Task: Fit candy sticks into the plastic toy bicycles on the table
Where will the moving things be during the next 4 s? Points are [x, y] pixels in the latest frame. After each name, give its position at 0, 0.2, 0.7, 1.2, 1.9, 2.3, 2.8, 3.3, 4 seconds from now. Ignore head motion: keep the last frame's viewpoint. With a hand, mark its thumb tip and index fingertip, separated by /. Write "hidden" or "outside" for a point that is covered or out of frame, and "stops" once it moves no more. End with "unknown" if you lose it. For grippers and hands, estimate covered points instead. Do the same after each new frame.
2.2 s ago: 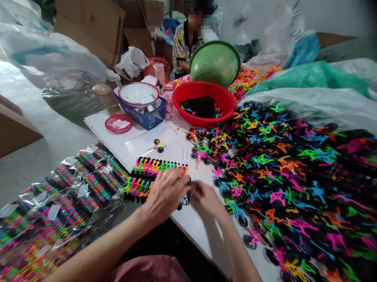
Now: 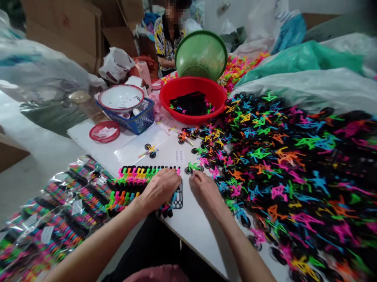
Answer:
green toy bicycle: [194, 168] [196, 171] [191, 192] [187, 193] [179, 195] [178, 199] stops
orange toy bicycle: [184, 136] [184, 136] [184, 136] [184, 136] [187, 140] [188, 164] [193, 175] [184, 169] [184, 171]
left hand: [181, 182]/[181, 185] [180, 176]/[180, 176] [175, 207]/[182, 205] [181, 207]/[182, 208] [174, 206]/[182, 209] [195, 172]/[188, 162] [185, 173]/[183, 165] [188, 183]/[187, 178] [183, 183]/[183, 185]
right hand: [200, 181]/[191, 179] [199, 179]/[200, 180] [181, 203]/[181, 202] [178, 206]/[175, 205] [191, 147]/[191, 147] [195, 177]/[195, 177] [189, 178]/[191, 178] [184, 184]/[179, 181] [156, 148]/[152, 150]

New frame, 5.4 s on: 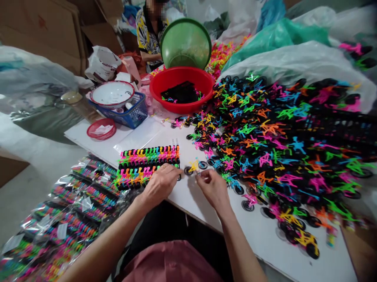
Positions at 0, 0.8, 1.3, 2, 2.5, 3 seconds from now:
black plastic rack of toy bicycles: [147, 168] [149, 167] [152, 168] [153, 171] [149, 173] [158, 174]
orange toy bicycle: [177, 154] [177, 154] [177, 154] [182, 169] [183, 170] [184, 172]
yellow toy bicycle: [195, 167] [183, 167] [183, 173] hidden hidden hidden
left hand: [178, 176]/[184, 174] [186, 176]/[186, 170] [185, 180]/[184, 182] [136, 190]/[133, 189] [131, 188]/[132, 179] [118, 175]/[124, 174]
right hand: [196, 176]/[199, 178] [183, 179]/[179, 177] [180, 183]/[179, 184] [186, 168]/[184, 168] [166, 166]/[165, 168] [176, 147]/[174, 148]

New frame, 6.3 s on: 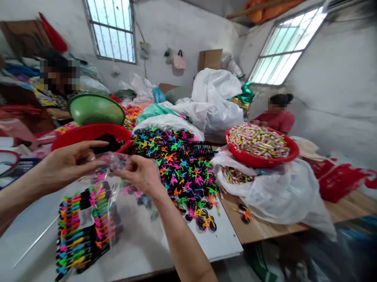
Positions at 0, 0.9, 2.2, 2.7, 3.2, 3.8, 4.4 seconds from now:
black plastic rack of toy bicycles: [87, 227] [87, 227] [85, 260] [91, 261] outside outside outside
white paper label: [87, 218] [87, 218] [82, 250] [90, 276] outside outside outside
clear plastic bag: [88, 196] [29, 191] [83, 188] [82, 193] [64, 256] [58, 272] outside
left hand: [106, 162]/[109, 145] [23, 165]/[34, 160] [39, 243]/[45, 238] [54, 253]/[60, 247] outside outside outside
right hand: [109, 174]/[121, 174] [46, 166]/[35, 150] [110, 207]/[109, 205] unknown

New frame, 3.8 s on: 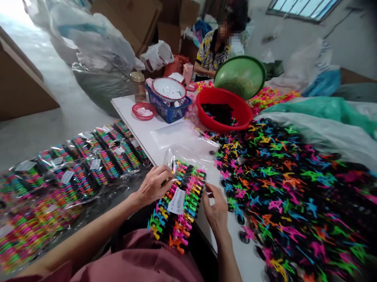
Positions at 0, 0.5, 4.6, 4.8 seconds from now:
white paper label: [177, 201] [159, 220] hidden hidden
clear plastic bag: [184, 176] [178, 200] hidden hidden
left hand: [173, 179]/[173, 179] [154, 212]/[148, 216] [225, 122]/[224, 117] [225, 118]/[223, 116]
right hand: [206, 193]/[205, 184] [193, 243]/[194, 249] unknown

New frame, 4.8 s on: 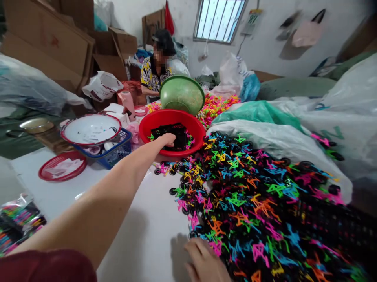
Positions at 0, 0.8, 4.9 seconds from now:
left hand: [176, 145]/[174, 142] [154, 168]/[160, 165] [145, 162]/[146, 163]
right hand: [191, 244]/[183, 237] [167, 179]/[167, 172] [153, 222]/[147, 218]

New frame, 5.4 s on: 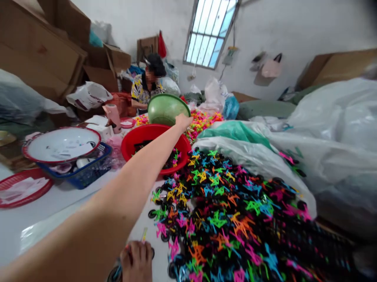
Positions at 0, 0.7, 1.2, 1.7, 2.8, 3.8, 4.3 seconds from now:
blue toy bicycle: [117, 273] outside outside hidden hidden outside outside
right hand: [124, 258]/[121, 251] outside outside unknown

